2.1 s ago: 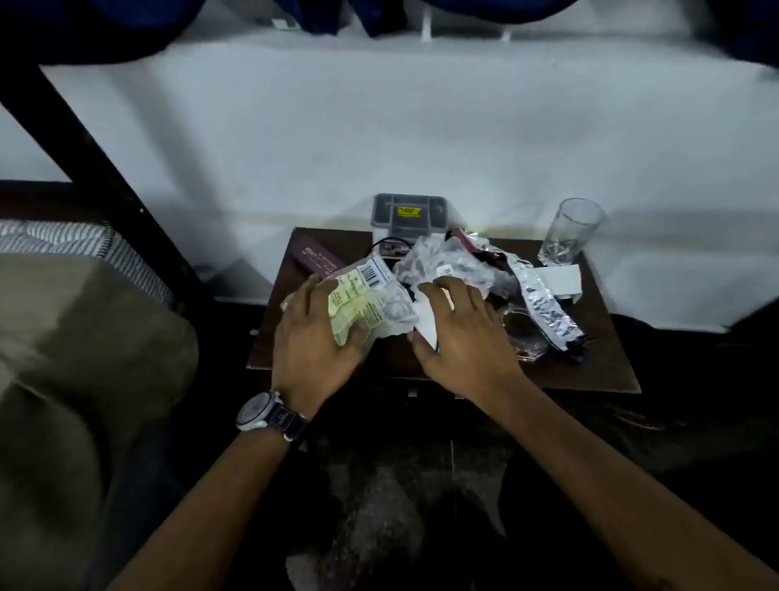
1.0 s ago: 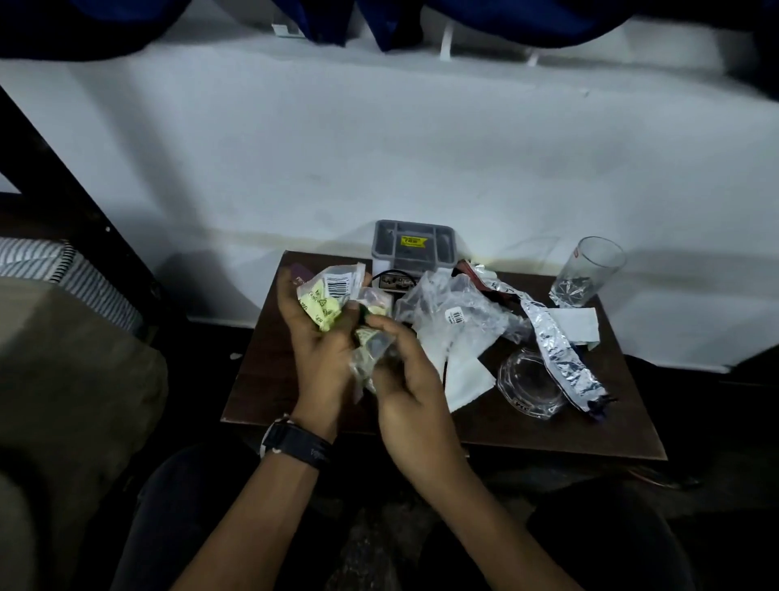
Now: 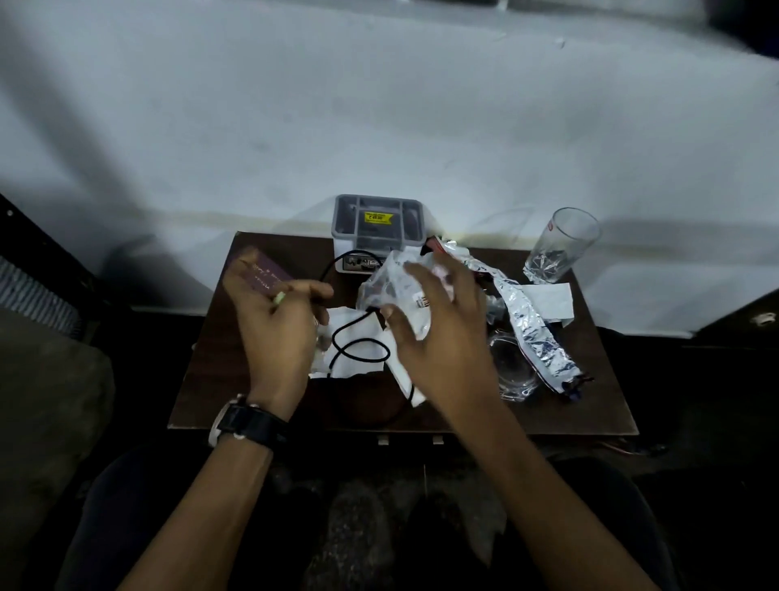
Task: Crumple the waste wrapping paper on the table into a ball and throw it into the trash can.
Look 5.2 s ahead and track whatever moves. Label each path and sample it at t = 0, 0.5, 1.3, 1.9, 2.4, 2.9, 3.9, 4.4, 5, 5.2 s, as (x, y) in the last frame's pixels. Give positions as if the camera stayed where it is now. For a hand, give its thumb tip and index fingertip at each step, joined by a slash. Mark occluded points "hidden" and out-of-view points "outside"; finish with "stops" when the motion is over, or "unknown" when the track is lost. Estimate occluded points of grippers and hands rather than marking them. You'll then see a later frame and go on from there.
plastic wrapper with yellow label: (281, 299) hidden hidden hidden hidden hidden (336, 287) (347, 291) (370, 290) (350, 287)
clear plastic bag: (399, 290) (398, 289) (346, 323) (378, 338) (389, 345) (376, 325) (354, 290) (366, 284) (384, 297) (366, 292)
red and silver foil wrapper: (523, 317) (523, 317) (523, 317) (523, 317) (523, 317) (523, 317) (475, 281) (448, 246) (419, 289) (418, 282)
left hand: (302, 300)/(271, 260) (309, 263)/(282, 254) (381, 270)/(305, 234) (320, 256)/(334, 240) (390, 285)/(350, 229) (473, 353)/(419, 238) (387, 270)/(342, 238) (399, 271)/(355, 228) (432, 324)/(383, 233) (394, 301)/(371, 237)
right hand: (386, 306)/(405, 265) (398, 301)/(400, 255) (370, 288)/(348, 280) (397, 293)/(350, 299) (391, 296)/(370, 288) (404, 298)/(385, 292) (485, 317)/(483, 292) (488, 241)/(476, 232) (419, 204)/(410, 207) (435, 212)/(430, 206)

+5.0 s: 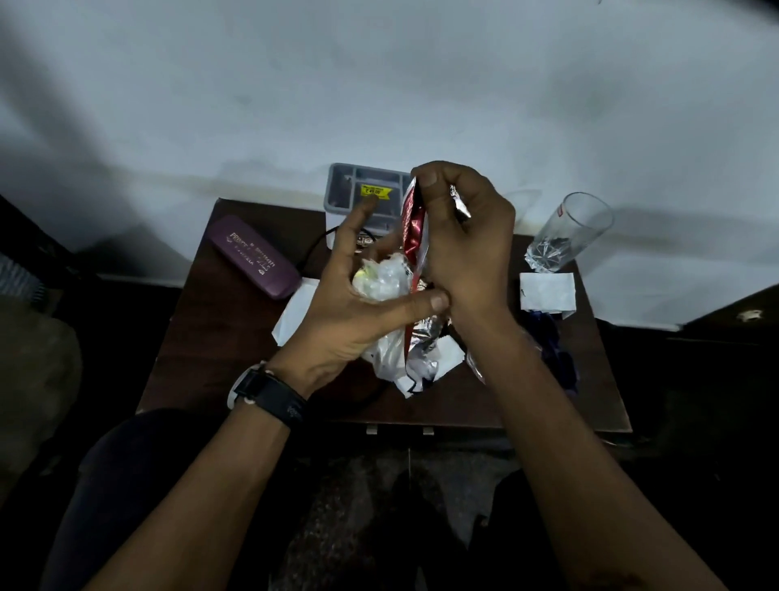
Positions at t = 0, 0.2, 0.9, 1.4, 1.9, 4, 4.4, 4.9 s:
plastic wrapper with yellow label: (366, 273) (344, 268) (374, 286) (395, 298) (383, 281) (483, 311) (750, 353) (756, 395)
clear plastic bag: (387, 286) (366, 279) (344, 263) (393, 291) (383, 277) (464, 279) (631, 296) (680, 365)
red and silver foil wrapper: (420, 274) (419, 267) (386, 293) hidden hidden hidden hidden hidden
left hand: (434, 314)/(384, 210) (392, 286)/(370, 213) (390, 254)/(363, 212) (408, 298)/(401, 228) (408, 274)/(382, 221) unknown
right hand: (427, 178)/(417, 181) (446, 188)/(442, 181) (387, 301)/(381, 297) (543, 277)/(536, 262) (548, 289)/(562, 278) (461, 305)/(467, 260) (627, 314)/(644, 268) (673, 380)/(686, 356)

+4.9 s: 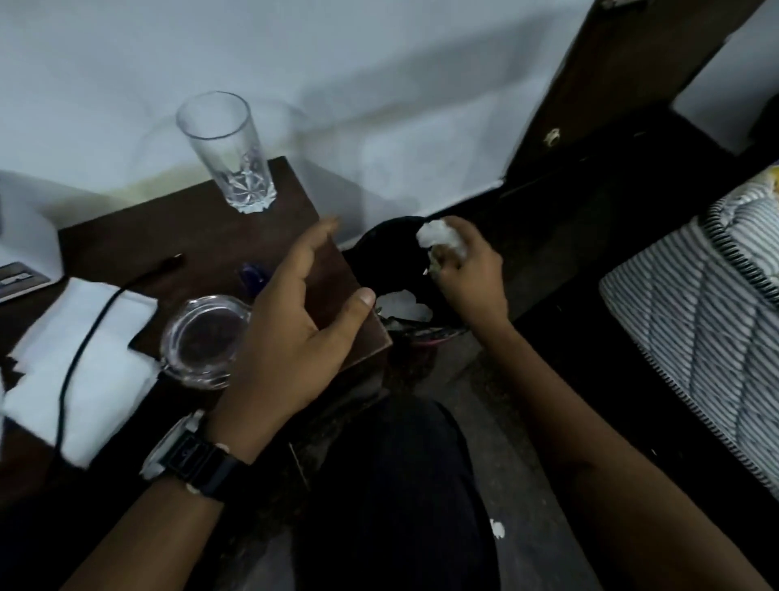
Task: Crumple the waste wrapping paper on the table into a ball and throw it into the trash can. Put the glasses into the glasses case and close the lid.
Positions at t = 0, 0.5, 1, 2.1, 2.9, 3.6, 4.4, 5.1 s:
plastic wrapper with yellow label: (436, 253) (408, 270) (381, 286) hidden hidden hidden hidden hidden
clear plastic bag: (441, 236) (399, 284) hidden hidden hidden hidden hidden hidden
purple glasses case: outside outside outside outside outside outside outside (48, 301)
left hand: (366, 289)/(337, 218) (359, 282)/(333, 222) (319, 277)/(291, 216) outside outside outside outside outside
right hand: (440, 257)/(443, 223) (396, 292)/(402, 267) (413, 271)/(409, 253) outside outside outside outside outside/(8, 257)

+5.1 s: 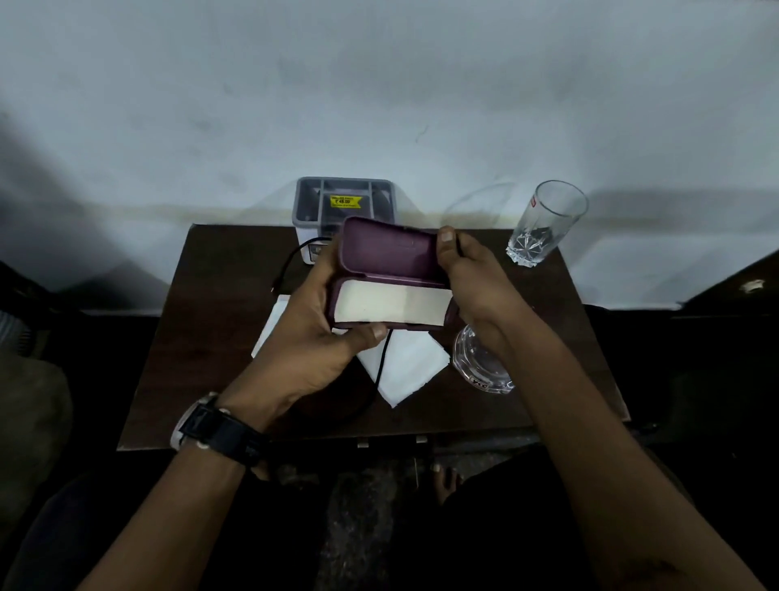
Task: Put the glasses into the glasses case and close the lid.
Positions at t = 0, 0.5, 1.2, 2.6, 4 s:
purple glasses case: (392, 278) (379, 295) (466, 314) (408, 268) (401, 277)
dark blue glasses: hidden hidden (546, 345) (389, 288) hidden
left hand: (383, 331)/(363, 244) (325, 244)/(349, 253) (418, 249)/(440, 275) (339, 225)/(389, 246) (339, 261)/(339, 232)
right hand: (440, 228)/(423, 249) (446, 229)/(441, 253) (539, 340)/(561, 323) (418, 297)/(399, 270) (455, 262)/(426, 250)

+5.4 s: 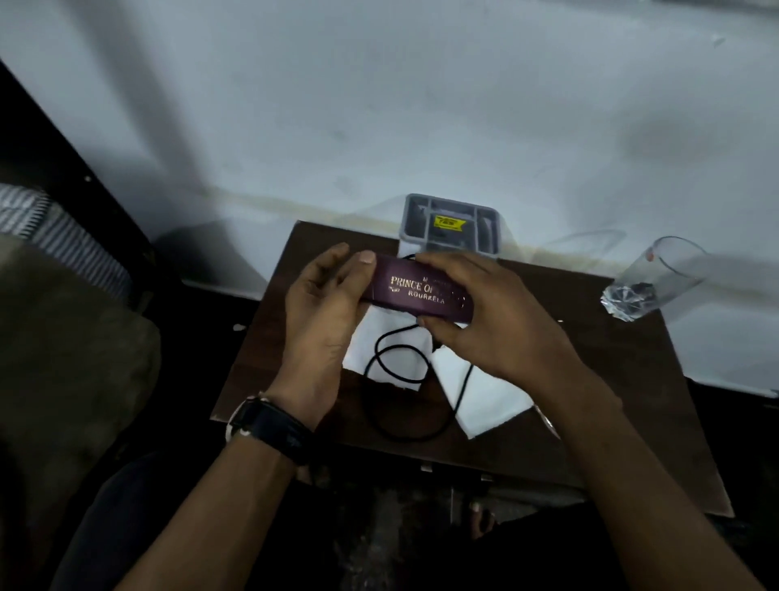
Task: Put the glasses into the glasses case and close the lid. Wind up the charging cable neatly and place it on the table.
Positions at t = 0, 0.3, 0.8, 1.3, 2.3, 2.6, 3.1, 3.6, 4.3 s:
purple glasses case: (417, 290) (348, 223) (328, 238) (349, 243) stops
black charging cable: (404, 356) (404, 356) (404, 356) (404, 356) (409, 346) (414, 349) (407, 347) (472, 332) hidden
left hand: (366, 261)/(354, 250) (351, 285)/(305, 253) (345, 285)/(316, 264) (359, 288)/(341, 270) (379, 261)/(347, 224) (379, 249)/(376, 223) (375, 246)/(372, 227) (375, 198)/(398, 181) unknown
right hand: (424, 321)/(419, 256) (358, 257)/(356, 204) (340, 262)/(339, 221) (424, 204)/(425, 179) (446, 257)/(439, 241) (468, 258)/(468, 247) (552, 329)/(543, 317) (658, 170)/(638, 154) unknown

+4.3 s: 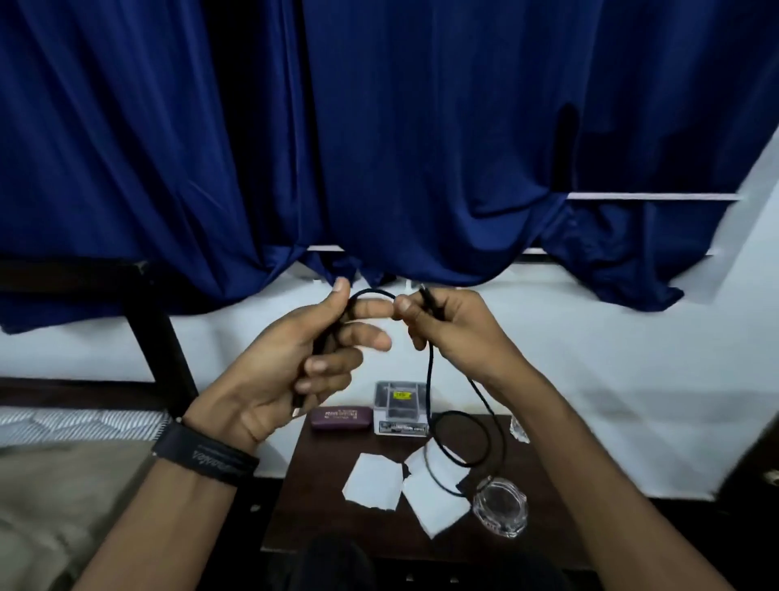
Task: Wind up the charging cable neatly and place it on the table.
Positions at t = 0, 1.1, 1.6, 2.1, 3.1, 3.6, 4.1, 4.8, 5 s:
black charging cable: (441, 402) (467, 306) (472, 269) (407, 262) (458, 275) (381, 254) (351, 246) (442, 277) (442, 297)
left hand: (345, 282)/(387, 313) (397, 243)/(452, 250) (408, 248)/(442, 294) (396, 207)/(423, 169) (432, 277)/(441, 322) (328, 210)/(335, 218) (314, 195)/(368, 172) (428, 258)/(459, 306) (430, 256)/(455, 332)
right hand: (398, 299)/(396, 322) (435, 312)/(436, 330) (446, 273)/(433, 257) (417, 308)/(415, 314) (480, 251)/(475, 264) (451, 312)/(431, 295) (420, 337)/(410, 330) (447, 275)/(455, 280) (458, 273)/(454, 285)

